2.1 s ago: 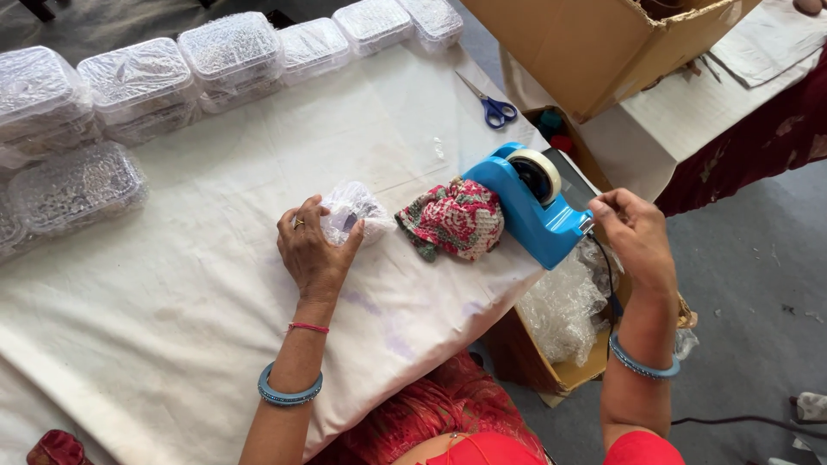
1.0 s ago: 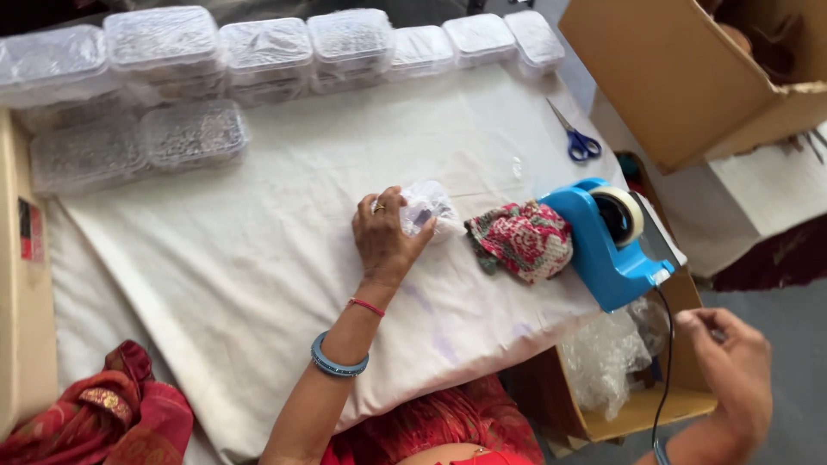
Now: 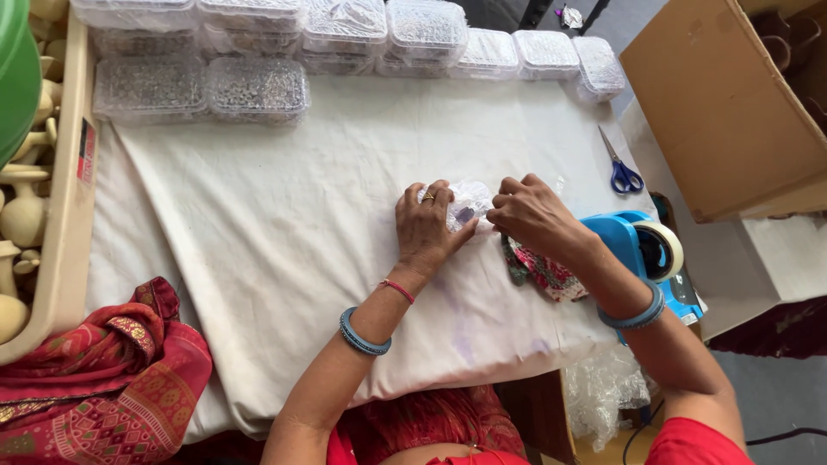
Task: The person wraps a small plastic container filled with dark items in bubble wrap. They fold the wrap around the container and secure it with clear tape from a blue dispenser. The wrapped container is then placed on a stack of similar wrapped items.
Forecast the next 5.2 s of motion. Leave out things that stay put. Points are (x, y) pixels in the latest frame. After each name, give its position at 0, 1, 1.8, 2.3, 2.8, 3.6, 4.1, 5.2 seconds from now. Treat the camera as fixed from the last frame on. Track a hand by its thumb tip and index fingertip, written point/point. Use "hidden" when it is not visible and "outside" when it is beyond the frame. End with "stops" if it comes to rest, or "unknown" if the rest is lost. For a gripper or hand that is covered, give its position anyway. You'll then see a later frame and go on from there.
small plastic container in bubble wrap: (461, 208) (459, 206) (464, 207) (464, 207) (465, 205) (463, 208) (461, 215) (447, 216)
left hand: (476, 222)/(448, 187) (478, 223)/(449, 194) (476, 221)/(452, 193) (474, 220)/(453, 197) (472, 220)/(453, 197) (470, 223)/(450, 200) (450, 195)/(449, 187) (445, 224)/(447, 210)
right hand: (495, 225)/(502, 220) (495, 225)/(490, 220) (494, 209)/(492, 207) (482, 217)/(488, 214) (469, 208)/(492, 198) (479, 215)/(495, 190) (457, 238)/(462, 191) (452, 227)/(459, 193)

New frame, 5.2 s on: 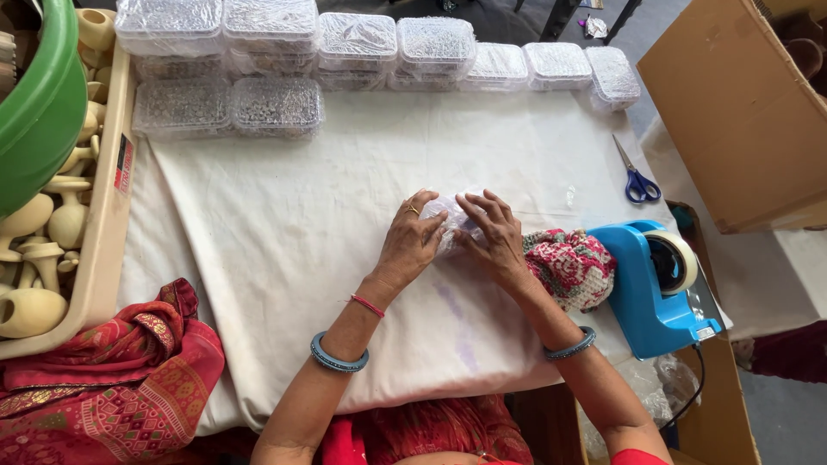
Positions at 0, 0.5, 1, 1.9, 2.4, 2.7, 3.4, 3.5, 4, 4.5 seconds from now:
left hand: (445, 231)/(448, 217) (434, 198)/(430, 198) (455, 239)/(437, 196) (443, 235)/(433, 203) (446, 236)/(437, 203) (445, 236)/(435, 204) (444, 236)/(434, 204) (444, 236)/(434, 203) (451, 232)/(436, 200) (453, 232)/(441, 199)
right hand: (452, 234)/(460, 200) (455, 235)/(451, 216) (455, 235)/(451, 217) (631, 289)/(635, 281) (706, 308)/(698, 306) (715, 309)/(716, 313) (707, 338)/(697, 346) (719, 347)/(722, 358) (515, 244)/(516, 246) (449, 180)/(445, 183)

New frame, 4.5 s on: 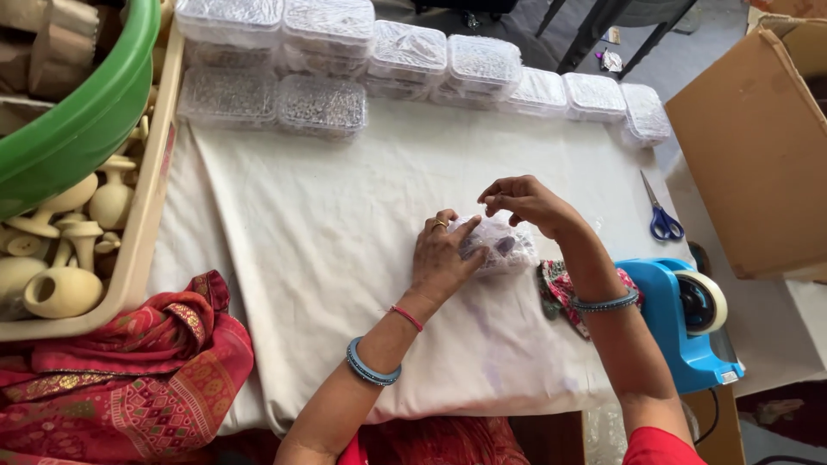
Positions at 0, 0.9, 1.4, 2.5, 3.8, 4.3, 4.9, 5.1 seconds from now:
right hand: (488, 200)/(481, 202) (492, 210)/(485, 206) (485, 183)/(485, 187) (490, 177)/(477, 174) (481, 191)/(470, 192) (499, 191)/(482, 197) (505, 195)/(489, 199) (510, 203)/(498, 205)

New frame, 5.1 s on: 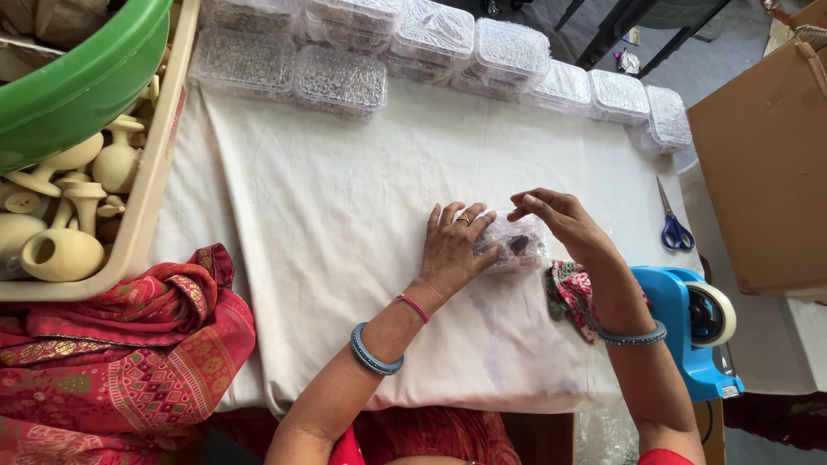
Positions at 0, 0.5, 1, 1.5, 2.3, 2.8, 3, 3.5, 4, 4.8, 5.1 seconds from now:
left hand: (500, 250)/(492, 216) (501, 251)/(492, 215) (499, 249)/(490, 215) (499, 248)/(489, 214) (497, 241)/(487, 216) (497, 239)/(488, 215) (496, 238)/(487, 215) (494, 238)/(485, 218) (494, 237)/(486, 215) stops
right hand: (527, 201)/(513, 202) (509, 212)/(508, 208) (502, 220)/(495, 209) (512, 222)/(513, 209) (504, 224)/(518, 224) (523, 228)/(543, 231) (561, 220)/(566, 222) (540, 242)/(525, 226) (518, 234)/(518, 229) (503, 236)/(502, 230) (510, 264)/(499, 239)

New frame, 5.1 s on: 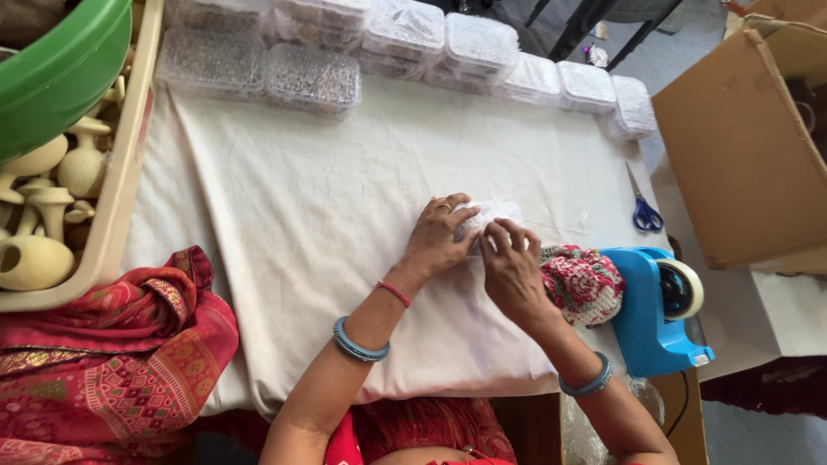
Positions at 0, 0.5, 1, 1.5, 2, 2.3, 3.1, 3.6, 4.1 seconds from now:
left hand: (475, 231)/(477, 210) (465, 221)/(469, 188) (466, 249)/(463, 207) (467, 238)/(462, 232) (461, 239)/(460, 232) (463, 236)/(459, 230) (461, 235)/(457, 229) stops
right hand: (497, 259)/(485, 235) (530, 248)/(536, 232) (483, 263)/(482, 240) (554, 275)/(562, 258) (742, 348)/(745, 342) (715, 340)/(706, 333) (696, 339)/(694, 337) (721, 360)/(721, 358) (736, 377)/(742, 378)

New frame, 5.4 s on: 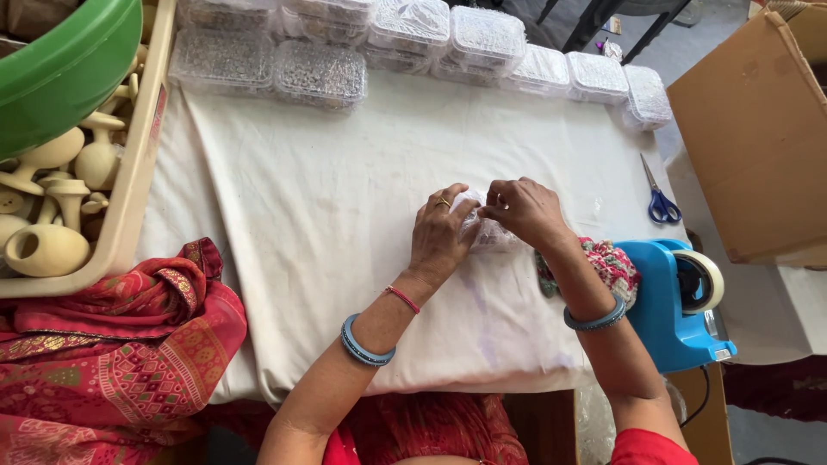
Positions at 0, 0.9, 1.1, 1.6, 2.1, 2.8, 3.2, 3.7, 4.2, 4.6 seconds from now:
small plastic container in bubble wrap: (486, 222) (497, 226) (498, 223) (496, 225) (492, 219) (480, 212) (487, 211) (485, 204) (506, 191) (502, 184)
left hand: (481, 227)/(474, 205) (479, 220)/(473, 212) (492, 236)/(477, 203) (485, 236)/(478, 203) (477, 225)/(454, 205) (460, 212)/(439, 181) (458, 215)/(449, 177) (478, 241)/(488, 186) (493, 204)/(500, 178) (491, 199)/(497, 176)
right hand: (480, 213)/(496, 209) (541, 195)/(535, 192) (518, 204)/(525, 186) (496, 218)/(519, 177) (529, 207)/(523, 210) (526, 213)/(527, 202) (513, 255)/(518, 193) (501, 240)/(521, 180) (526, 217)/(540, 187) (528, 201)/(533, 189)

